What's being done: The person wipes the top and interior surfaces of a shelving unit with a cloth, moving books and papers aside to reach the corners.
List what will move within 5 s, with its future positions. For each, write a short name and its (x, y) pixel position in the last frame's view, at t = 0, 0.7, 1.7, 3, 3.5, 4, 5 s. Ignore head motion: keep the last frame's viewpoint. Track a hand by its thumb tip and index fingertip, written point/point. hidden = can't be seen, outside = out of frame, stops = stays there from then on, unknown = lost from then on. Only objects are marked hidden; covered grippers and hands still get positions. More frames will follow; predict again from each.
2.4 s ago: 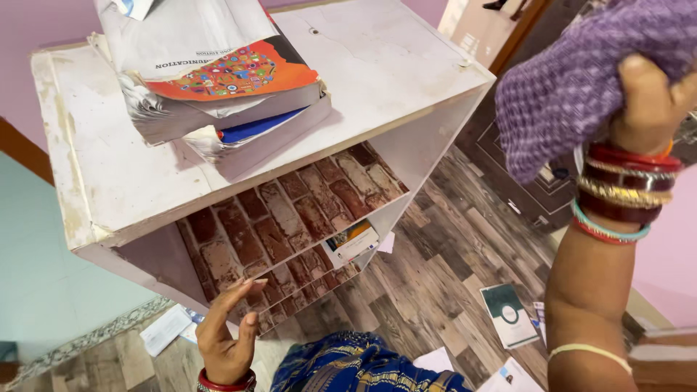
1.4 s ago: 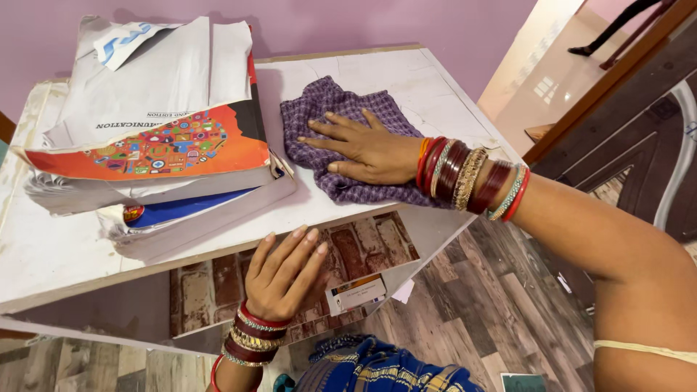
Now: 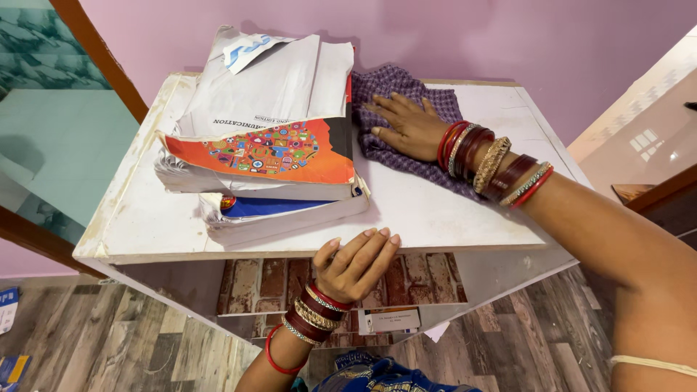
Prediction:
purple checked cloth: (408, 122) (530, 139) (408, 106) (480, 206) (585, 186) (574, 165) (218, 144)
stack of two thick worn books: (267, 142) (267, 142) (267, 142) (362, 129) (483, 111) (460, 131) (460, 131)
left hand: (390, 245)/(396, 238) (387, 246)/(392, 240) (305, 298)/(277, 269) (309, 139)/(278, 96) (447, 117)/(393, 72) (218, 214)/(186, 158) (118, 230)/(98, 182)
right hand: (378, 135)/(373, 107) (510, 138)/(520, 109) (365, 114)/(368, 85) (471, 156)/(460, 183) (618, 145)/(578, 151) (580, 153)/(563, 114) (175, 154)/(187, 120)

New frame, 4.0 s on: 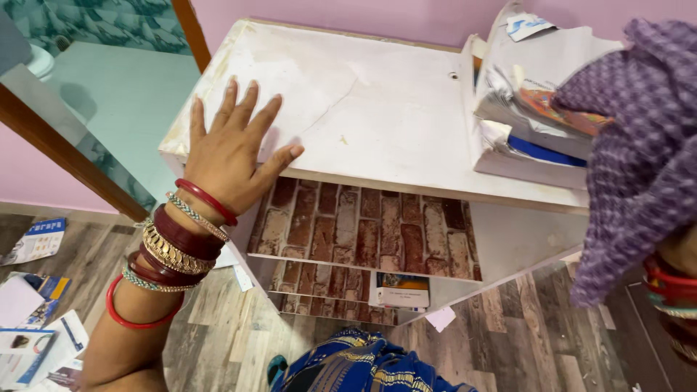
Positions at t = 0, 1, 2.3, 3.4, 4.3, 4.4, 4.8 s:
purple checked cloth: (640, 147) (289, 96) (282, 101) (419, 129) (310, 144) (361, 148) (395, 146)
left hand: (300, 146)/(277, 94) (203, 151)/(200, 102) (202, 156)/(191, 103) (191, 153)/(204, 116) (190, 147)/(164, 87) (187, 146)/(161, 89) (186, 142)/(159, 87)
right hand: (651, 133)/(637, 100) (253, 98)/(264, 71) (241, 107)/(253, 78) (380, 123)/(406, 94) (285, 161)/(300, 119) (332, 162)/(348, 120) (358, 154)/(376, 115)

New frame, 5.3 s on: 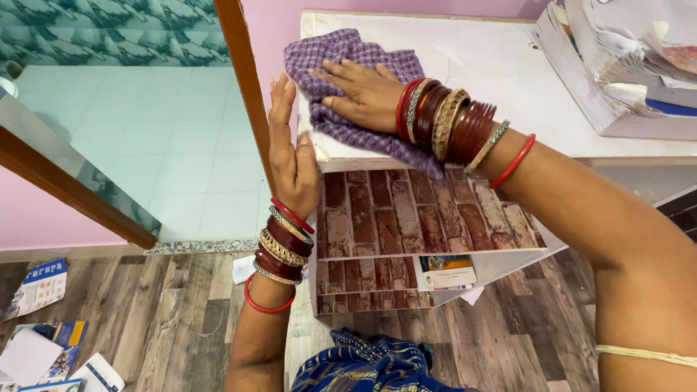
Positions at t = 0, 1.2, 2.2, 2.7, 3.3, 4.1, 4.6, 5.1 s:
purple checked cloth: (354, 93) (368, 103) (514, 82) (410, 120) (484, 139) (419, 200) (414, 219) (360, 222)
left hand: (303, 140)/(291, 82) (306, 148)/(297, 92) (302, 148)/(305, 98) (299, 144)/(275, 85) (298, 138)/(288, 96) (298, 140)/(297, 151) (301, 144)/(300, 152) (318, 167)/(291, 148)
right hand: (327, 104)/(322, 69) (342, 126)/(331, 88) (488, 80)/(503, 53) (388, 158)/(382, 112) (475, 166)/(471, 152) (424, 227)/(426, 214) (383, 241)/(389, 218) (329, 244)/(327, 223)

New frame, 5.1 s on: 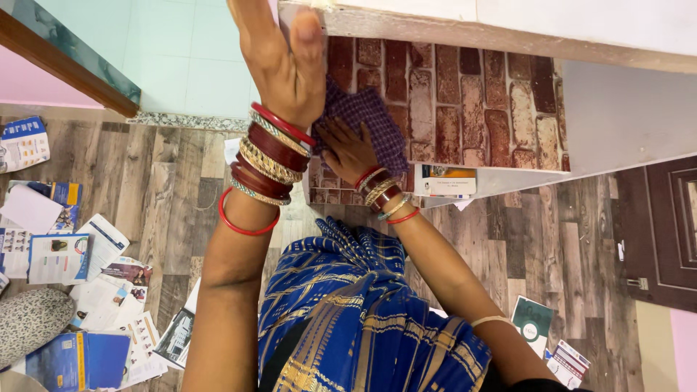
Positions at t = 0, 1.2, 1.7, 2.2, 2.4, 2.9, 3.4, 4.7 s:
purple checked cloth: (362, 128) (392, 129) (421, 127) (530, 135) (501, 137) (351, 130) (473, 123) (346, 115)
left hand: (311, 30)/outside (296, 108)/(282, 100) (294, 101)/(277, 93) (288, 97)/(274, 87) (286, 97)/(273, 86) (290, 98)/(274, 88) (284, 100)/(268, 93) (286, 100)/(276, 95)
right hand: (323, 152)/(322, 126) (356, 145)/(359, 123) (388, 135)/(390, 114) (505, 129)/(517, 115) (469, 130)/(484, 117) (322, 142)/(325, 119) (444, 126)/(450, 106) (312, 140)/(311, 115)

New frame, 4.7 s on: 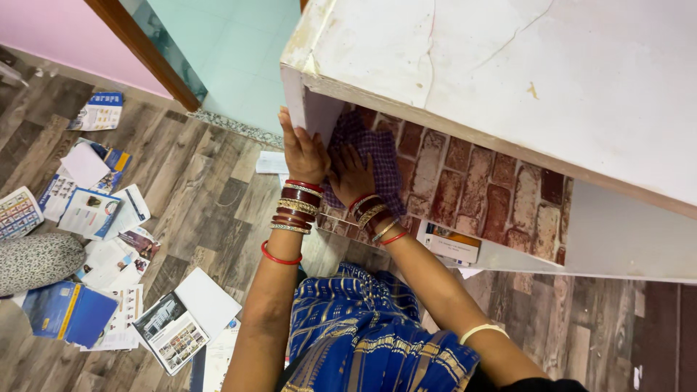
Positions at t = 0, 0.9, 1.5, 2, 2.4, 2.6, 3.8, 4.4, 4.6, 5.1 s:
purple checked cloth: (366, 158) (525, 211) (469, 208) (364, 172) (418, 193) (465, 209) (367, 163) (451, 192) (494, 204) (522, 223)
left hand: (312, 133)/(300, 128) (303, 131)/(283, 124) (302, 130)/(288, 129) (307, 132)/(297, 128) (304, 131)/(294, 130) (305, 131)/(290, 129) (305, 131)/(296, 127) (301, 127)/(288, 123) stops
right hand: (330, 172)/(336, 150) (500, 203)/(512, 189) (437, 215)/(444, 195) (327, 190)/(334, 165) (384, 213)/(391, 189) (436, 224)/(440, 203) (334, 172)/(339, 151) (421, 194)/(429, 174) (468, 200)/(478, 183) (489, 219)/(503, 202)

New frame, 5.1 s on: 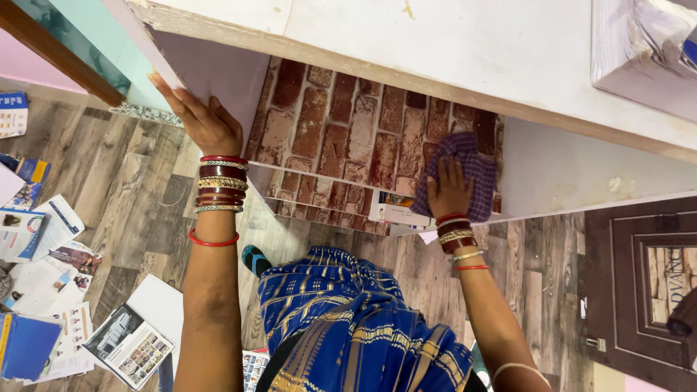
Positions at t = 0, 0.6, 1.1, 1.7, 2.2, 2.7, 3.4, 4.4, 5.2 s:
purple checked cloth: (460, 176) (305, 142) (348, 158) (384, 232) (310, 202) (316, 177) (301, 177) (318, 177) (355, 178)
left hand: (206, 92)/(179, 85) (205, 99)/(183, 92) (212, 97)/(186, 92) (240, 161)/(217, 138) (260, 280)/(241, 264) (276, 294)/(256, 284) (258, 247)/(246, 233) (248, 150)/(222, 129) (247, 150)/(225, 131)
right hand: (429, 177)/(442, 158) (271, 160)/(276, 134) (317, 187)/(323, 153) (380, 243)/(382, 219) (317, 216)/(317, 194) (308, 192)/(309, 176) (278, 185)/(282, 171) (301, 185)/(306, 171) (339, 185)/(346, 172)

